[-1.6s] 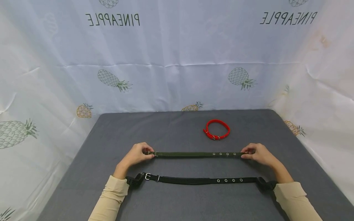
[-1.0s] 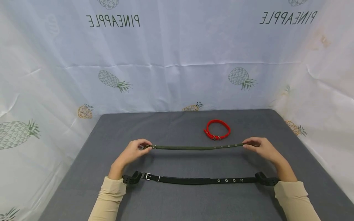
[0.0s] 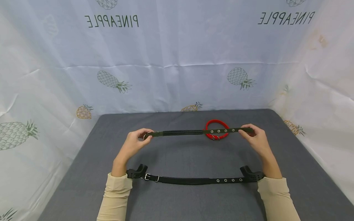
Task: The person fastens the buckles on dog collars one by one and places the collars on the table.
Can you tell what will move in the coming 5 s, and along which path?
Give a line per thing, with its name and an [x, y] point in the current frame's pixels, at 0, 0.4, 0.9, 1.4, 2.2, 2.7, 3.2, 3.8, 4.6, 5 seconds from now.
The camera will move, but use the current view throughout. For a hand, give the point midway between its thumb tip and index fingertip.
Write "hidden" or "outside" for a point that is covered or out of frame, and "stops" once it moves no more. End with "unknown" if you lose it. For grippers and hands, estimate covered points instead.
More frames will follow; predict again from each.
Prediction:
olive green dog collar: [196, 132] [195, 136] [193, 144] [191, 145] [189, 153] [188, 158] [190, 155] stops
left hand: [152, 136] [157, 133] [167, 132] [173, 134] [181, 134] [179, 131] [183, 132] [184, 134] [188, 139] [186, 136]
right hand: [241, 131] [234, 127] [218, 129] [207, 130] [196, 134] [192, 136] [191, 138] [189, 136] [187, 135] [190, 133]

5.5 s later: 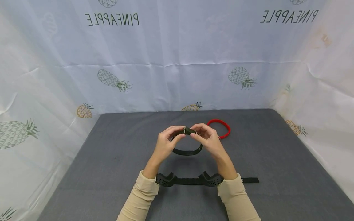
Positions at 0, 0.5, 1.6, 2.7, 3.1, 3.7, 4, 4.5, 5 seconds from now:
left hand: [185, 133] [184, 133] [186, 134] [185, 138] [183, 137] [172, 127] [172, 126] [177, 129] [186, 134]

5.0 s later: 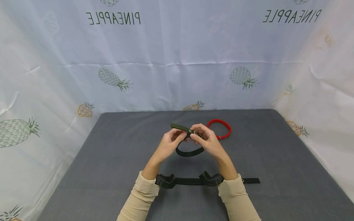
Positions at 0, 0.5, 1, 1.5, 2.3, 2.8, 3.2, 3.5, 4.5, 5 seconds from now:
olive green dog collar: [188, 153] [189, 156] [190, 156] [190, 156] [189, 152] [189, 153] [189, 151] [189, 150] [187, 148] [186, 146]
right hand: [190, 134] [190, 134] [190, 132] [190, 133] [190, 134] [193, 134] [198, 129] [198, 128] [195, 137] [195, 140]

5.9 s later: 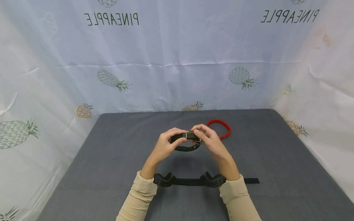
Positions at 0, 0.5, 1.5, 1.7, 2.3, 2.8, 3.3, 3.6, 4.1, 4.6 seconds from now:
olive green dog collar: [186, 148] [185, 149] [183, 150] [184, 149] [183, 149] [184, 142] [182, 127] [182, 123] [185, 118] [185, 123]
left hand: [187, 138] [185, 136] [180, 133] [179, 133] [178, 134] [168, 127] [162, 125] stops
right hand: [193, 133] [194, 137] [195, 136] [197, 136] [196, 139] [194, 135] [190, 132] [187, 129] [187, 129] [186, 132]

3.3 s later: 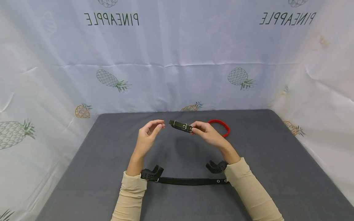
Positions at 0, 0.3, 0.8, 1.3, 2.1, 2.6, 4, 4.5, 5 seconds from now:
olive green dog collar: [182, 126] [182, 123] [184, 118] [185, 123] [184, 127] stops
right hand: [190, 132] [187, 129] [187, 129] [186, 132] [183, 136] [183, 137] [215, 152] [233, 170] [242, 183]

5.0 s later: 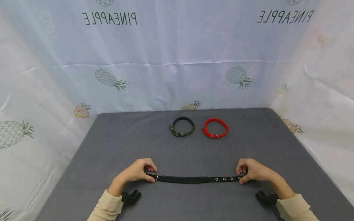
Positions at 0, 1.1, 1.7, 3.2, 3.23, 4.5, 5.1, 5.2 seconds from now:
black dog collar: [197, 180] [195, 161] [194, 144] [192, 128] [192, 128] [186, 144] [190, 158] [191, 158]
left hand: [155, 180] [151, 165] [149, 148] [156, 127] [156, 126] [173, 127] [180, 129] [180, 130]
right hand: [240, 182] [237, 162] [238, 145] [231, 125] [230, 125] [200, 128] [196, 133] [196, 133]

